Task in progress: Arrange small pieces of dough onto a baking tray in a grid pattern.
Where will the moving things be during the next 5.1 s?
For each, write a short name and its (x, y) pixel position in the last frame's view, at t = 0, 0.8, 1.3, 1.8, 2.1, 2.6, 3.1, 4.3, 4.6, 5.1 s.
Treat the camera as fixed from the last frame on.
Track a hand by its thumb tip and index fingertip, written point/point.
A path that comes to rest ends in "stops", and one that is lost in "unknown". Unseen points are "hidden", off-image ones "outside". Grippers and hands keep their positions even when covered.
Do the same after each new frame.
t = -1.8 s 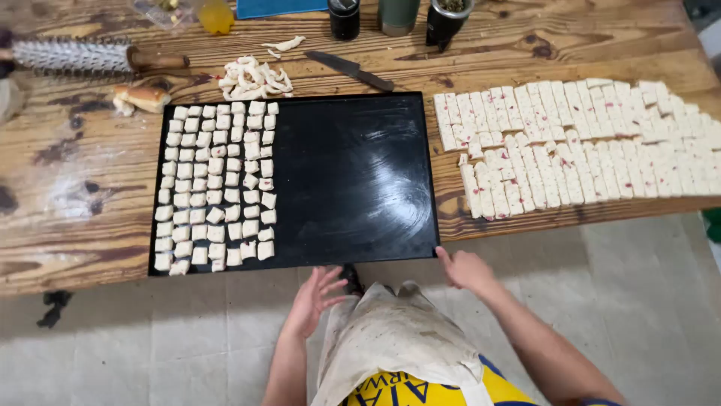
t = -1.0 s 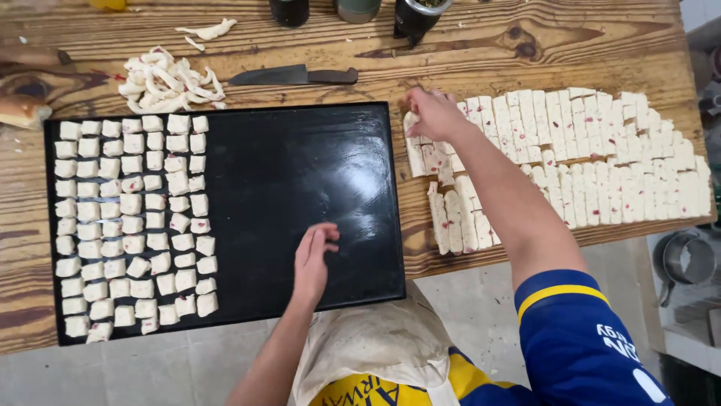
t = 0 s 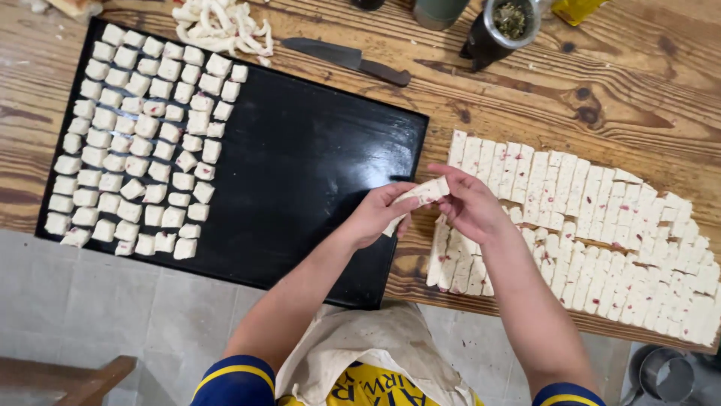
long dough strip: (415, 198) (150, 293) (167, 280) (171, 268) (183, 251) (206, 223) (226, 174) stops
long dough strip: (456, 152) (456, 152) (456, 152) (456, 152) (456, 152) (456, 152) (456, 152) (461, 159) (452, 173) (295, 230)
left hand: (418, 201)/(423, 187) (145, 296)/(152, 281) (164, 279)/(176, 263) (160, 271)/(173, 254) (167, 257)/(176, 240) (181, 224)/(182, 218) (179, 233)/(183, 225) (453, 169)/(449, 148) (455, 175)/(454, 164) (279, 229)/(287, 217)
right hand: (446, 178)/(431, 168) (188, 266)/(191, 256) (186, 236)/(188, 230) (182, 218)/(189, 205) (176, 237)/(180, 226) (202, 188)/(204, 179) (218, 159)/(225, 156) (455, 157)/(475, 136) (469, 150)/(460, 143) (297, 178)/(298, 165)

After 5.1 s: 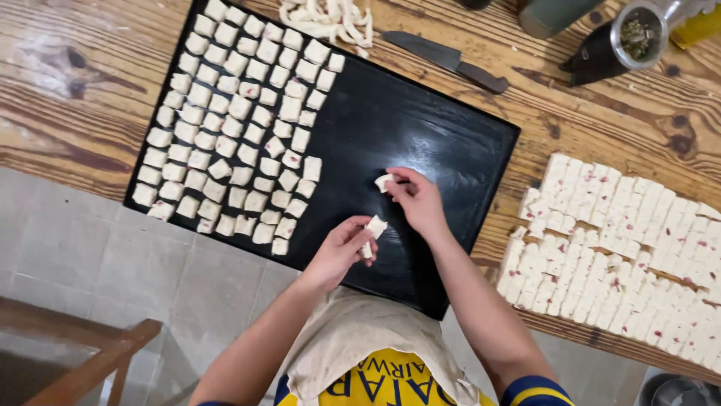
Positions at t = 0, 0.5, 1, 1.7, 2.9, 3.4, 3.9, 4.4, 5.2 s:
long dough strip: (373, 233) (292, 216) (292, 169) (328, 122) stops
short dough strip: (530, 205) (530, 205) (530, 205) (530, 205) (493, 211) (346, 184) (300, 177) (314, 146) (297, 243)
small dough square: (384, 183) (304, 149) (315, 151) stops
small dough square: hidden hidden hidden hidden hidden (401, 141) (342, 91) (333, 108) (333, 108)
left hand: (368, 233)/(374, 222) (272, 222)/(281, 202) (281, 182)/(275, 152) (245, 174)/(255, 165) (499, 215)/(506, 189) (348, 186)/(351, 162) (289, 180)/(288, 161) (297, 140)/(295, 128) (245, 212)/(250, 192)
right hand: (387, 183)/(389, 170) (297, 157)/(297, 146) (315, 129)/(321, 117) (340, 95)/(347, 86) (504, 213)/(519, 193) (394, 143)/(399, 115) (327, 88)/(334, 51) (330, 78)/(330, 66) (285, 236)/(284, 224)

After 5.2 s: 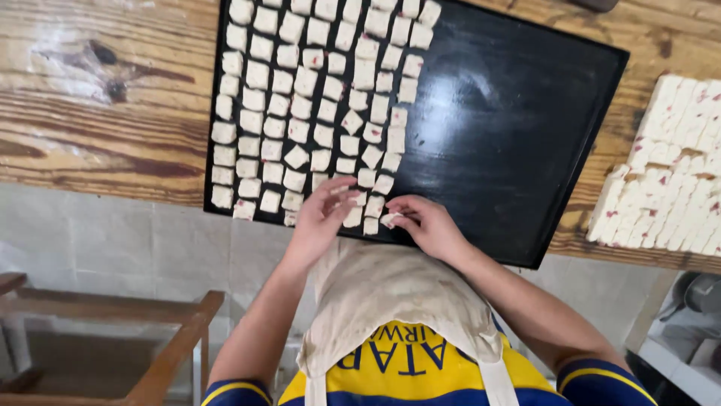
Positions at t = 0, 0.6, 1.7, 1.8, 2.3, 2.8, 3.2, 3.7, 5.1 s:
long dough strip: (605, 208) (605, 208) (635, 218) (627, 218) (575, 225) (441, 265) (384, 248) (363, 238) (378, 233)
small dough square: hidden hidden hidden hidden hidden (475, 210) (442, 214) (447, 214) (401, 191)
left hand: (351, 204)/(351, 181) (373, 232)/(378, 220) (623, 234)/(624, 213) (629, 232)/(632, 202) (595, 226)/(591, 206) (451, 259)/(452, 235) (388, 247)/(395, 231) (367, 232)/(377, 221) (384, 238)/(388, 216)
right hand: (391, 219)/(386, 206) (454, 212)/(458, 192) (664, 212)/(672, 200) (664, 204)/(673, 188) (613, 195)/(611, 181) (475, 209)/(473, 199) (448, 214)/(447, 203) (452, 215)/(450, 201) (396, 190)/(401, 180)

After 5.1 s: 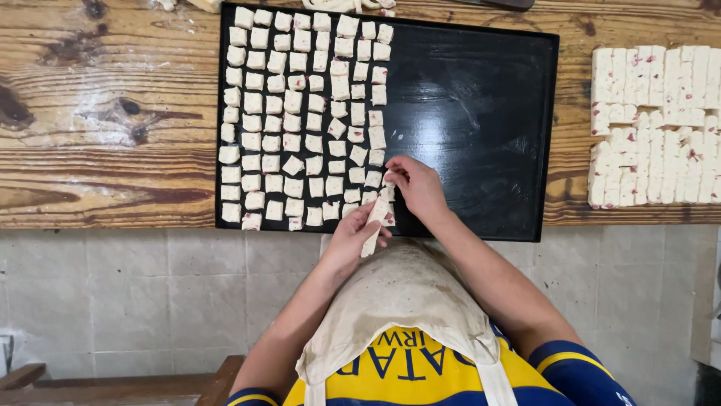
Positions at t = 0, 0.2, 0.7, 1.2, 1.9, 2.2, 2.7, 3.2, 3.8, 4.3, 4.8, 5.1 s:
long dough strip: (375, 222) (379, 217) (378, 203) (380, 183) (380, 162) (386, 161) (392, 140) (389, 134) (395, 99) stops
long dough strip: (602, 79) (602, 79) (602, 79) (602, 79) (602, 79) (602, 79) (602, 79) (602, 79) (602, 79) (602, 79) (603, 93) (627, 88)
left hand: (380, 221)/(381, 204) (383, 221)/(380, 203) (382, 204)/(376, 189) (380, 184)/(376, 171) (378, 161)/(371, 152) (390, 154)/(383, 147) (368, 128)/(382, 126) (367, 125)/(387, 129) (346, 161)/(353, 155) (388, 157)/(395, 157) (620, 96)/(606, 75) (642, 92)/(643, 71)
right hand: (383, 177)/(386, 168) (387, 163)/(396, 153) (383, 160)/(397, 133) (389, 140)/(390, 132) (390, 132)/(392, 120) (394, 118)/(392, 110) (389, 134)/(390, 121) (387, 130)/(385, 118) (391, 94)/(396, 87) (543, 51)/(549, 44) (620, 71)/(630, 48) (679, 48)/(685, 26)

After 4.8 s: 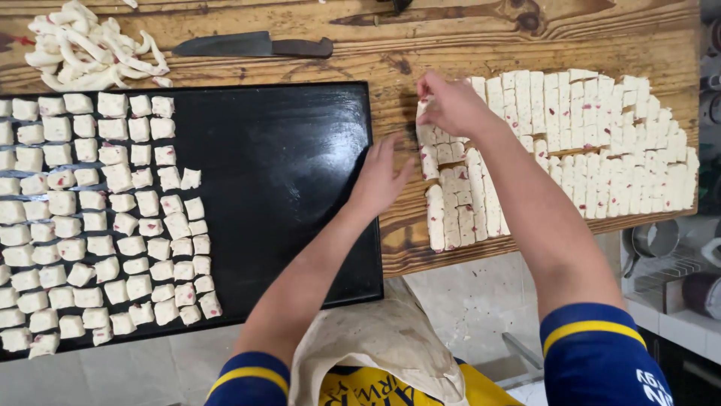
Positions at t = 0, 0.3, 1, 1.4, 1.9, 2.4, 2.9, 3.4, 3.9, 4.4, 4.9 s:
long dough strip: (427, 135) (445, 130) (314, 195) (204, 231) (188, 209) (189, 214) (219, 289) (206, 314) (217, 305) (225, 286) (225, 286)
small dough square: hidden hidden (325, 124) (178, 152) (187, 152) stops
small dough square: hidden hidden hidden hidden hidden hidden (212, 265) (227, 308) stops
left hand: (412, 159)/(402, 134) (444, 145)/(441, 123) (302, 187)/(303, 179) (177, 233)/(180, 217) (154, 210)/(158, 192) (155, 218)/(157, 198) (195, 298)/(197, 281) (185, 335)/(175, 323) (191, 335)/(182, 312) (174, 336)/(170, 321) (375, 270)/(377, 259)
right hand: (417, 126)/(422, 101) (456, 107)/(458, 83) (316, 123)/(314, 108) (171, 149)/(158, 131) (161, 126)/(152, 114) (164, 111)/(153, 100) (173, 274)/(175, 263) (204, 313)/(199, 303) (198, 316)/(202, 303) (211, 287)/(221, 264) (428, 198)/(426, 168)

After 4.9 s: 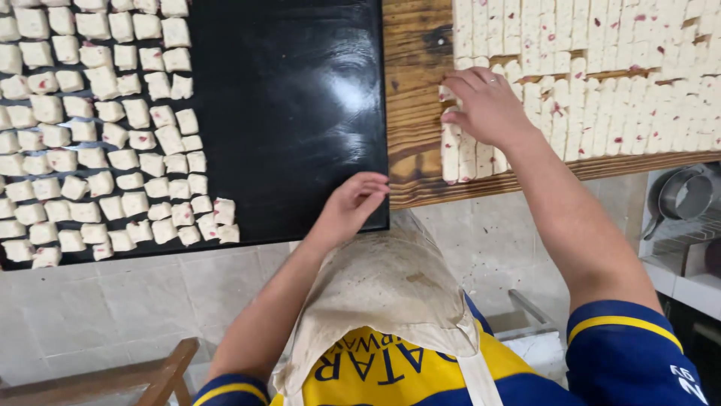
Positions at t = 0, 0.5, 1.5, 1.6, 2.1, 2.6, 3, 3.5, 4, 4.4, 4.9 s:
long dough strip: (451, 150) (470, 136) (391, 134) (363, 154) (243, 216) (215, 242) (216, 233) (206, 223) (208, 206) (205, 192) (199, 151)
small dough square: hidden hidden hidden hidden hidden hidden hidden hidden hidden (178, 160) (169, 114)
left hand: (382, 193)/(386, 182) (464, 163)/(460, 136) (386, 122)/(381, 89) (356, 147)/(350, 111) (233, 227)/(237, 218) (182, 247)/(189, 225) (187, 234)/(197, 219) (173, 217)/(183, 199) (179, 201)/(185, 186) (185, 193)/(186, 178) (162, 159)/(165, 143)
right hand: (445, 119)/(446, 82) (471, 136)/(475, 114) (428, 129)/(444, 113) (426, 134)/(445, 115) (208, 225)/(205, 208) (198, 197)/(200, 186) (193, 176)/(191, 171) (187, 171)/(199, 162) (182, 143)/(181, 135) (170, 145)/(175, 140) (168, 143)/(165, 131)

